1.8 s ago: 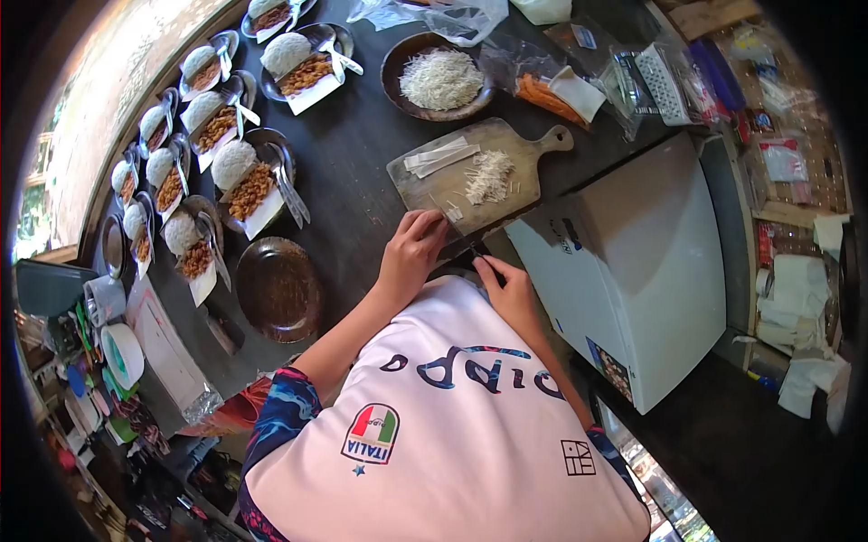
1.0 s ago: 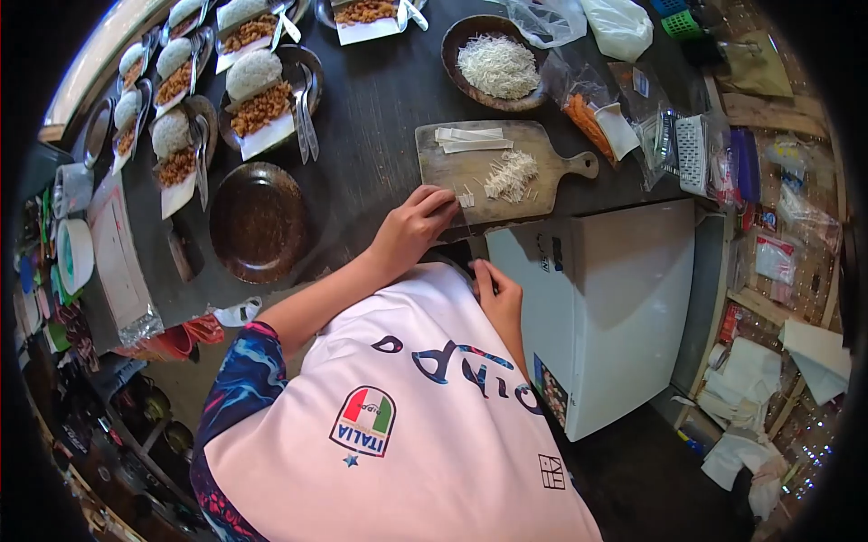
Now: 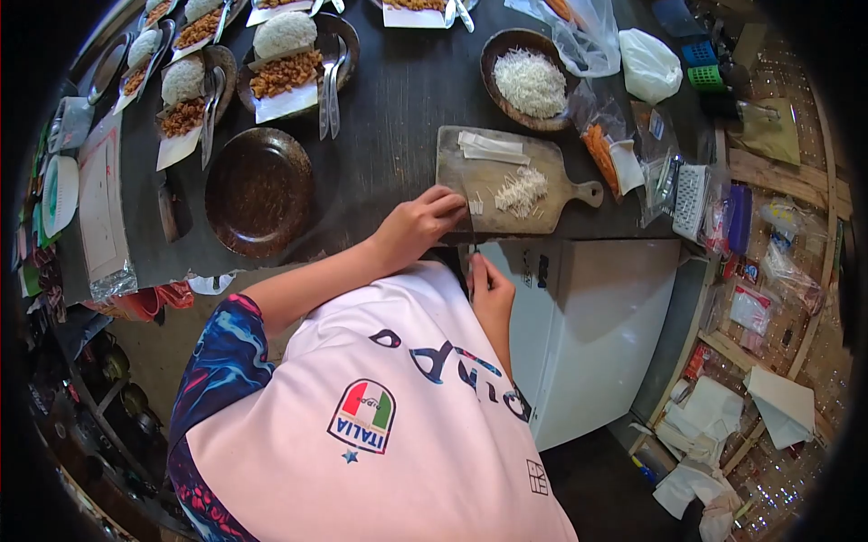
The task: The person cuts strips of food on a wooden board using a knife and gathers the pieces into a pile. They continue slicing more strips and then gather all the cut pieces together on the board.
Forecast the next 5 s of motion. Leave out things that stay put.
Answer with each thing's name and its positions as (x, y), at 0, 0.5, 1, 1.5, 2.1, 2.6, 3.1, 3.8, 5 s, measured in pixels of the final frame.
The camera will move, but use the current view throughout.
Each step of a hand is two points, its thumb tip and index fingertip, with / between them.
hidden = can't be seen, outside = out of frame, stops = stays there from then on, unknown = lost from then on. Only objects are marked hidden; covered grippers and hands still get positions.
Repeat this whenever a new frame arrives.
black-handled knife: (473, 241) (472, 244) (471, 237) (471, 245) (469, 245) (470, 243) (472, 246) (471, 246) (503, 237)
left hand: (446, 226)/(462, 211) (445, 226)/(462, 212) (449, 225)/(462, 214) (452, 221)/(462, 211) (453, 221)/(463, 210) (454, 219)/(463, 211) (456, 219)/(462, 211) (455, 218)/(460, 209) (444, 176)/(453, 155)
right hand: (473, 258)/(467, 259) (473, 262)/(464, 265) (473, 258)/(463, 262) (470, 262)/(461, 263) (469, 263)/(461, 265) (473, 261)/(461, 265) (477, 266)/(463, 272) (478, 270)/(464, 278) (509, 251)/(492, 257)

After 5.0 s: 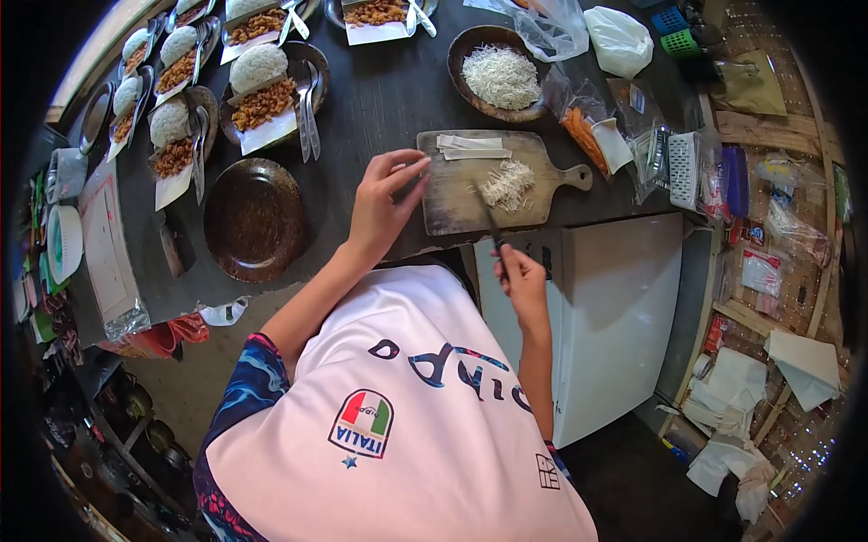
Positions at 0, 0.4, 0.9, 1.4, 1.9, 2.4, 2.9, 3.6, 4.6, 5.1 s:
black-handled knife: (495, 233) (490, 227) (527, 230) (504, 232) (524, 223) (506, 229) (495, 242) (489, 226) (491, 229) (492, 237)
flat white food strip: hidden (473, 155) (487, 152) (480, 156) (461, 195) (474, 199) (474, 200) (477, 202) stops
left hand: (426, 180)/(431, 159) (446, 176)/(451, 154) (475, 157)/(477, 146) (459, 161)/(464, 151) (461, 201)/(465, 190) (463, 216)/(479, 203) (457, 223)/(479, 200) stops
right hand: (503, 246)/(488, 254) (499, 250)/(485, 253) (527, 250)/(510, 246) (506, 254)/(497, 252) (534, 237)/(525, 238) (510, 262)/(516, 239) (496, 277)/(499, 244) (488, 259)/(491, 221) (484, 260)/(495, 224) (486, 271)/(494, 236)

